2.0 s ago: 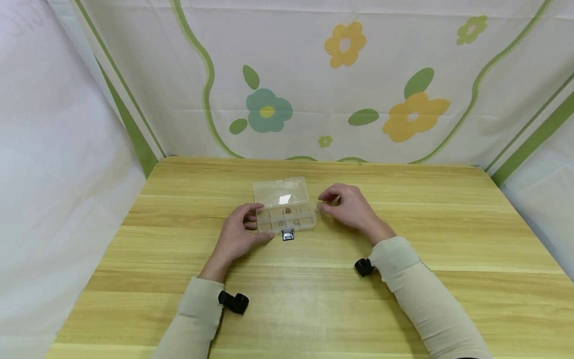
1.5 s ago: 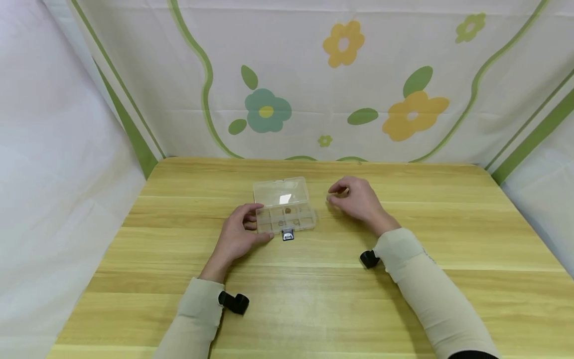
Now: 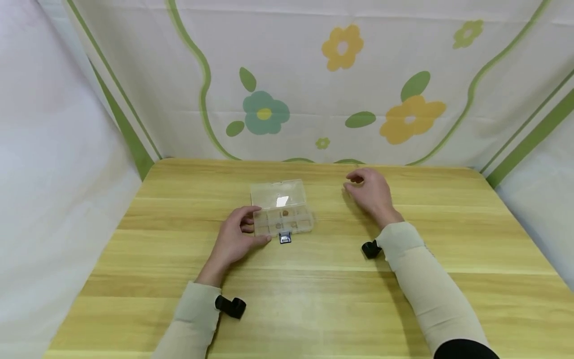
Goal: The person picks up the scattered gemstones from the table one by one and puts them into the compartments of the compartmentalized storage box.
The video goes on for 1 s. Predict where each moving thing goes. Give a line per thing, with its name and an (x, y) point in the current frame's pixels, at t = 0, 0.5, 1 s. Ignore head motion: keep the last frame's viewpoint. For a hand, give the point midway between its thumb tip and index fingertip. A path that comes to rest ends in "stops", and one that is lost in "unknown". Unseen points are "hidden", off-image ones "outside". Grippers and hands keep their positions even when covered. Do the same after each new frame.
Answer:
right hand: (348, 182) (358, 174) unknown

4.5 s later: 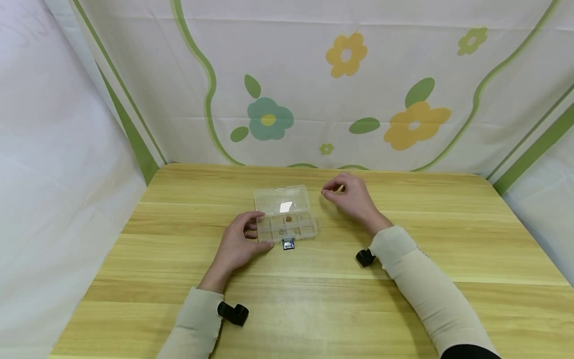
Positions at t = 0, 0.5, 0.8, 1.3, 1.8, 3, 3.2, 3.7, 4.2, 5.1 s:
tiny clear gemstone: (322, 191) (311, 198) (305, 204) (292, 212) (283, 216) hidden hidden hidden hidden hidden
right hand: (323, 191) (313, 199) (306, 204) (292, 214) (284, 219) (300, 208) (309, 203) (324, 196) (337, 193) (355, 187)

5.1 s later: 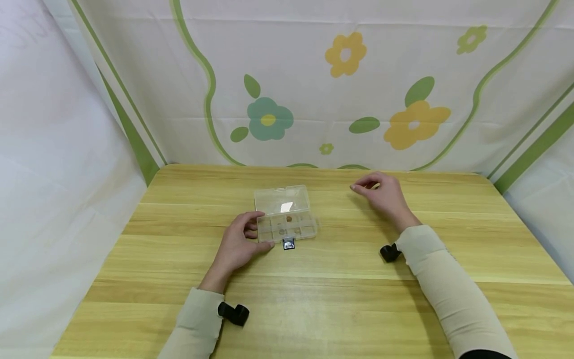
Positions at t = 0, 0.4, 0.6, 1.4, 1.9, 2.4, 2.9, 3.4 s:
right hand: (355, 186) (362, 185) (368, 183) (382, 181) (390, 180) (401, 178) (410, 174) unknown

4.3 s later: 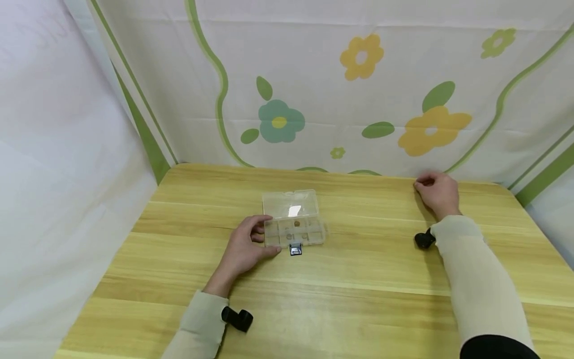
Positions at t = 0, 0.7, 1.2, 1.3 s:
tiny pale gemstone: (414, 183) (402, 182) (395, 183) hidden
right hand: (419, 183) (408, 181) (399, 182) unknown

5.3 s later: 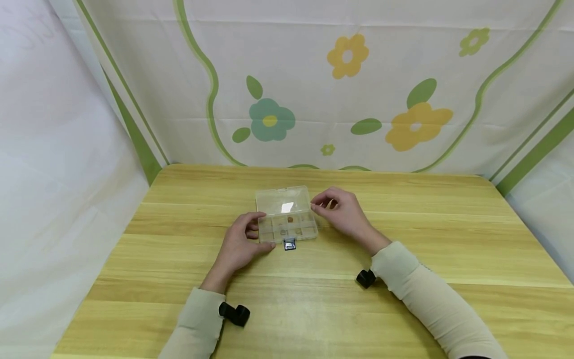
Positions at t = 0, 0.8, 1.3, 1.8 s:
tiny pale gemstone: (311, 205) (295, 213) (279, 225) hidden
right hand: (313, 206) (295, 215) (280, 229) unknown

